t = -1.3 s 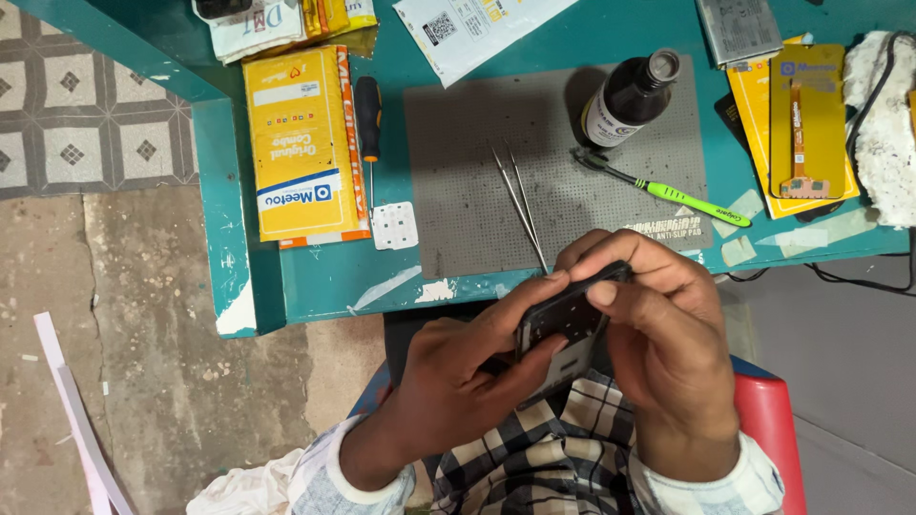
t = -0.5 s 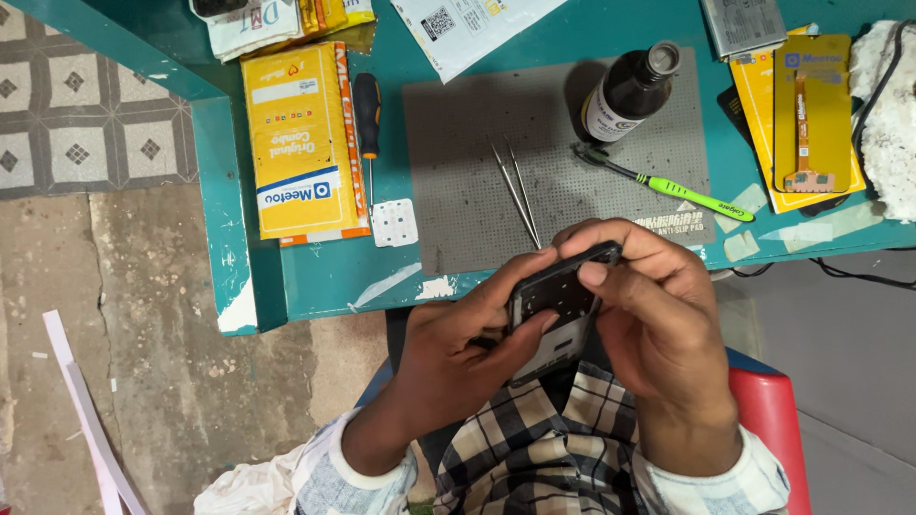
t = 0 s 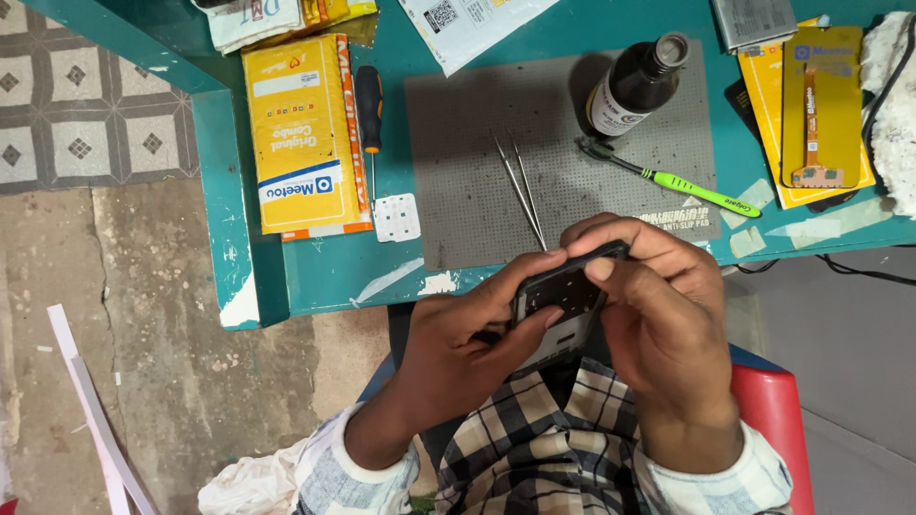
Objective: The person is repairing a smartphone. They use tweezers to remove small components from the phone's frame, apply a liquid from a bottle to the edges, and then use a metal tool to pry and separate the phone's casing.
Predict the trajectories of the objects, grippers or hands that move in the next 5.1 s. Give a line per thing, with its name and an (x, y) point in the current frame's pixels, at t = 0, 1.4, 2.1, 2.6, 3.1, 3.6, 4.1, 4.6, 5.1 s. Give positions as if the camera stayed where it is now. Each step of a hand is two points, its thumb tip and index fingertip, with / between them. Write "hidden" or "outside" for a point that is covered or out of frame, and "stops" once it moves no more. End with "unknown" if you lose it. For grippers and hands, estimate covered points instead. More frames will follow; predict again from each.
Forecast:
disassembled smartphone frame: (564, 312) (553, 304) (540, 296) (533, 289) (523, 289) (513, 289) (514, 293) (515, 292) (539, 289)
left hand: (553, 323)/(553, 246) (542, 312)/(540, 237) (605, 408)/(617, 389) (591, 390)/(614, 376) (590, 389)/(614, 377) (562, 385)/(614, 376) (565, 395)/(620, 386) (575, 408)/(620, 390) (585, 403)/(603, 391)
right hand: (606, 269)/(580, 247) (590, 258)/(569, 235) (670, 349)/(664, 347) (668, 337)/(661, 338) (657, 343)/(666, 340) (661, 342)/(664, 340) (674, 344)/(673, 348) (674, 348)/(673, 350) (648, 353)/(659, 340)

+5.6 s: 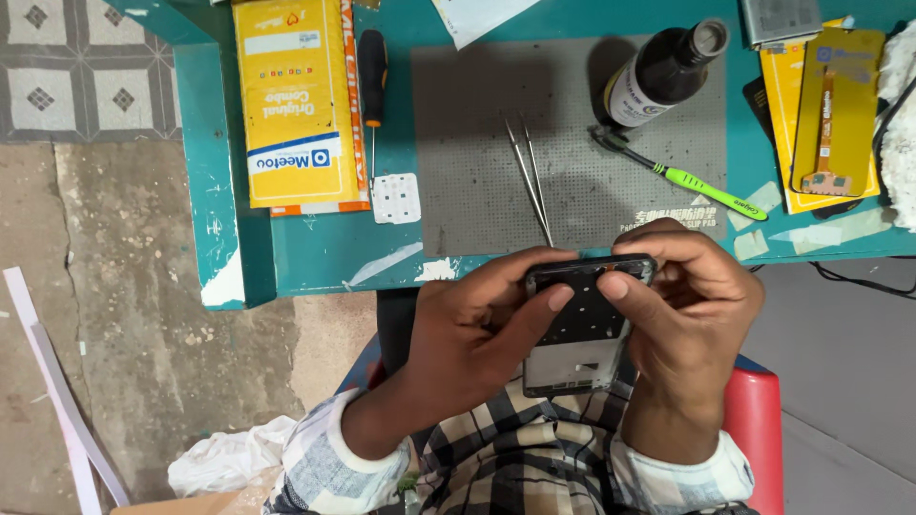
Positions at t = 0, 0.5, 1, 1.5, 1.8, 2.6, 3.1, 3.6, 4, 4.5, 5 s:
right hand: (607, 279)/(630, 257) (603, 269)/(609, 244) (606, 268)/(609, 254) (607, 269)/(610, 258) (605, 271)/(607, 259) (607, 273)/(606, 259) (608, 269)/(603, 252) (605, 268)/(604, 245) (603, 272)/(608, 261) (608, 272)/(604, 258) (586, 264)/(599, 248)

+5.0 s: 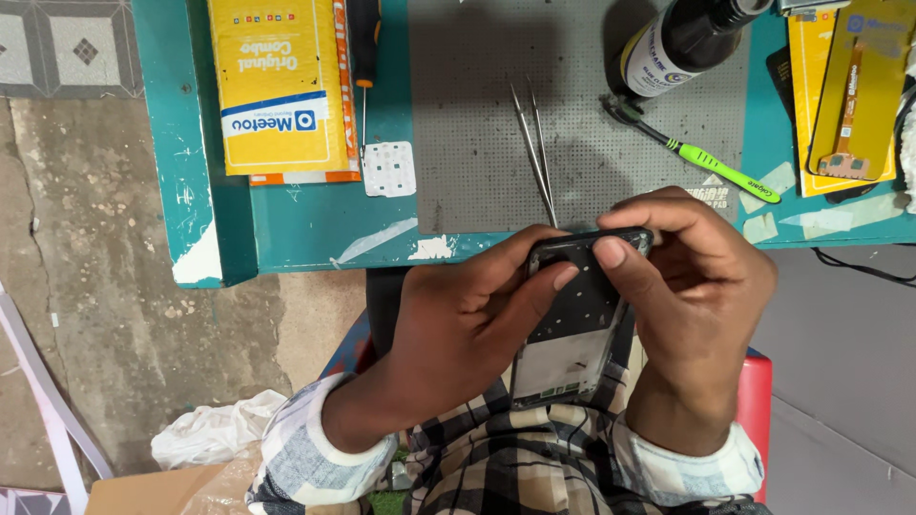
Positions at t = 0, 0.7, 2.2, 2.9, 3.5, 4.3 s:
disassembled smartphone frame: (575, 320) (577, 338) (582, 323) (589, 305) (578, 290) (585, 286)
left hand: (562, 277)/(567, 237) (556, 285)/(568, 240) (572, 294)/(573, 244) (576, 295)/(583, 245) (564, 268)/(579, 235) (574, 269)/(585, 231)
right hand: (600, 245)/(616, 226) (631, 258)/(627, 230) (632, 274)/(633, 242) (642, 272)/(620, 263) (621, 244)/(602, 243) (627, 251)/(609, 247)

